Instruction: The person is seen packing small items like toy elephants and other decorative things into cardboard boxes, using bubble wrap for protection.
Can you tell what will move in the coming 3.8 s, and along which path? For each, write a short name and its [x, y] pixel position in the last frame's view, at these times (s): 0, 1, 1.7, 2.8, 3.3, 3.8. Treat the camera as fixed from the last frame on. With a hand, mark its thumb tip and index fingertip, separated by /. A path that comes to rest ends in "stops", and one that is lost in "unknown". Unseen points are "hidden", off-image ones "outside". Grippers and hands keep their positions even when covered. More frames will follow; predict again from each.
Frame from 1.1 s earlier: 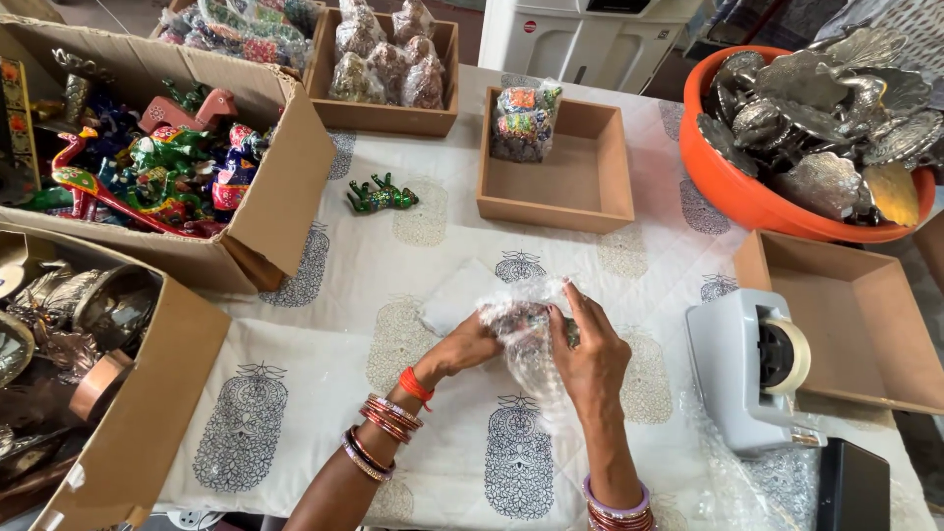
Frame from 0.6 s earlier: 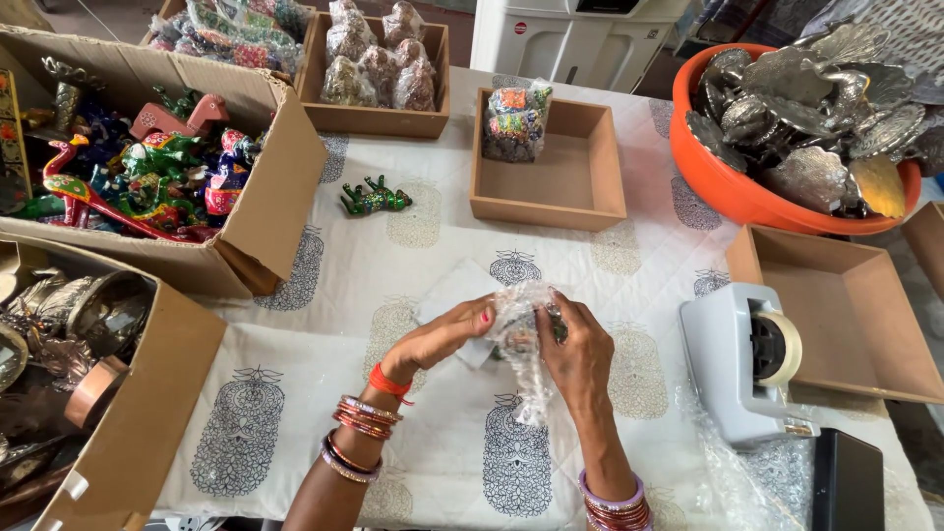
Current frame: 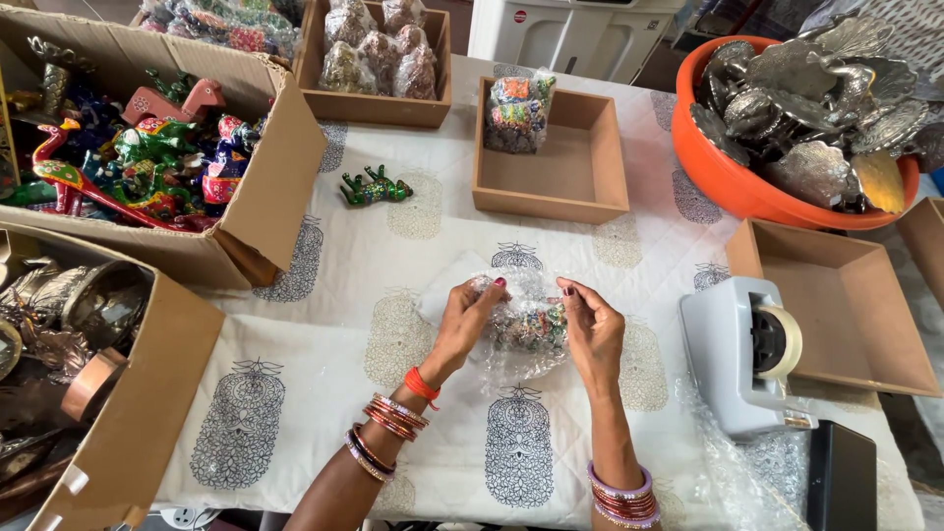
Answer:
green painted elephant figurine: [528, 323] [537, 319] [542, 320] [517, 300] [499, 303] [503, 297]
clear bubble wrap piece: [522, 330] [524, 340] [536, 340] [523, 315] [517, 309] [510, 311]
left hand: [500, 287]/[503, 302] [506, 315]/[504, 270] [494, 303]/[491, 252] [522, 310]/[525, 290] [494, 280]/[511, 285] [480, 271]/[481, 270]
right hand: [565, 293]/[561, 281] [539, 321]/[557, 273] [552, 319]/[557, 273] [591, 291]/[595, 267] [544, 319]/[540, 281] [510, 335]/[515, 300]

